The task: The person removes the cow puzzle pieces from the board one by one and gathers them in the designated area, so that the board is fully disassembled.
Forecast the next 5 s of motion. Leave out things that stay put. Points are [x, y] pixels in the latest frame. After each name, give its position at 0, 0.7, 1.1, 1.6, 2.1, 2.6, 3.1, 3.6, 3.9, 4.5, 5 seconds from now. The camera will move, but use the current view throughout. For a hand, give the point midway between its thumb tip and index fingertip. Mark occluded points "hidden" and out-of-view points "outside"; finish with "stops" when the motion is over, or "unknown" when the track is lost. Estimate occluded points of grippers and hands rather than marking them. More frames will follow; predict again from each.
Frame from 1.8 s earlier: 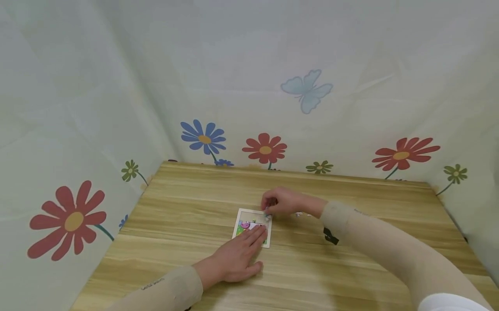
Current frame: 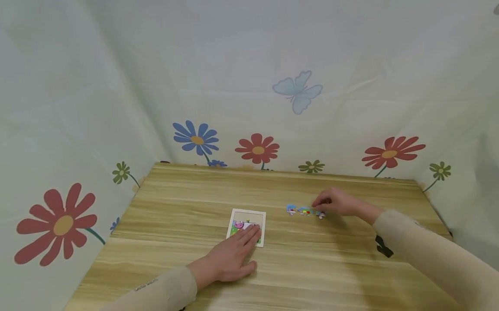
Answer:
right hand: [308, 206] [309, 206] [309, 205] [294, 203] [261, 207] [242, 214] [237, 218] stops

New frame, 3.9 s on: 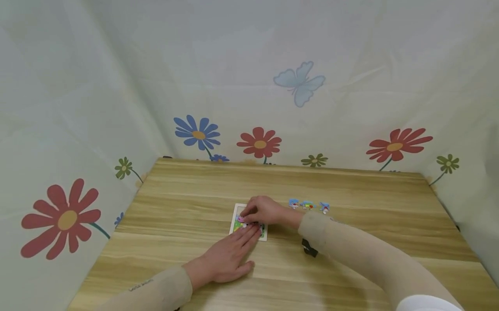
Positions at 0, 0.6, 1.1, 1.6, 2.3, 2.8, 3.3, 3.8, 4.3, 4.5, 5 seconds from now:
pink cow snout puzzle piece: [240, 219] [240, 219] [240, 219] [240, 219] [240, 219] [240, 218] [241, 218] [241, 219] [244, 214] [248, 212] [274, 206]
right hand: [238, 217] [238, 216] [237, 216] [237, 217] [239, 214] [236, 215] [236, 215] [237, 216] [241, 211] [246, 208] [270, 204]

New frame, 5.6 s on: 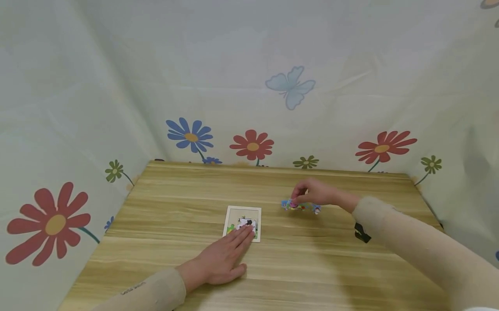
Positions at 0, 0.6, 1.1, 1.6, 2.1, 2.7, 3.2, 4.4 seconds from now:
pink cow snout puzzle piece: [292, 205] [290, 212] [287, 216] [287, 216] [286, 216] [287, 216] [287, 218] hidden
right hand: [287, 201] [285, 209] [280, 211] [280, 211] [281, 214] [282, 214] [279, 211] [245, 209]

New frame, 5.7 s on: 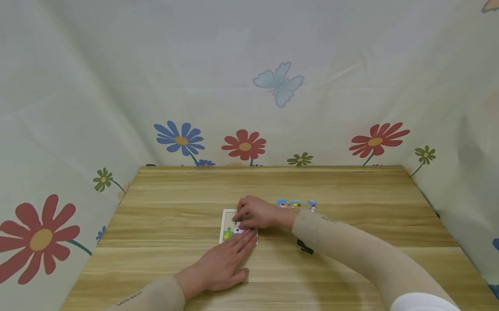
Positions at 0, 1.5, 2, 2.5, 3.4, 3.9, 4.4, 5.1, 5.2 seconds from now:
white spotted cow body puzzle piece: [239, 226] [238, 227] [238, 228] [238, 228] [239, 227] [239, 227] [247, 222] [283, 215] [286, 216]
right hand: [232, 221] [229, 216] [229, 220] [229, 219] [231, 218] [231, 217] [239, 210] [272, 206] [275, 206]

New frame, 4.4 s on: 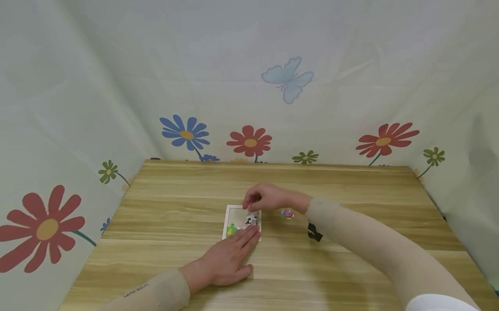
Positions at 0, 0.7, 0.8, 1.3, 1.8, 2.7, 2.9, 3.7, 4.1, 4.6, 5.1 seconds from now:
white spotted cow body puzzle piece: [251, 219] [288, 214] [290, 214] [299, 214] stops
right hand: [243, 207] [276, 204] [279, 204] [288, 205] [288, 205] [290, 205] [291, 210] [292, 213] [293, 209] [293, 212] [292, 214]

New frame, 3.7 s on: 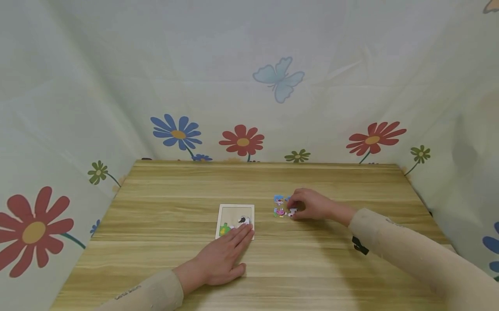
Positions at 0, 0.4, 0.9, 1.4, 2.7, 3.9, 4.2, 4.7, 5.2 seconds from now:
right hand: [285, 211] [285, 207] [285, 210] [285, 212] [241, 212] [236, 216] stops

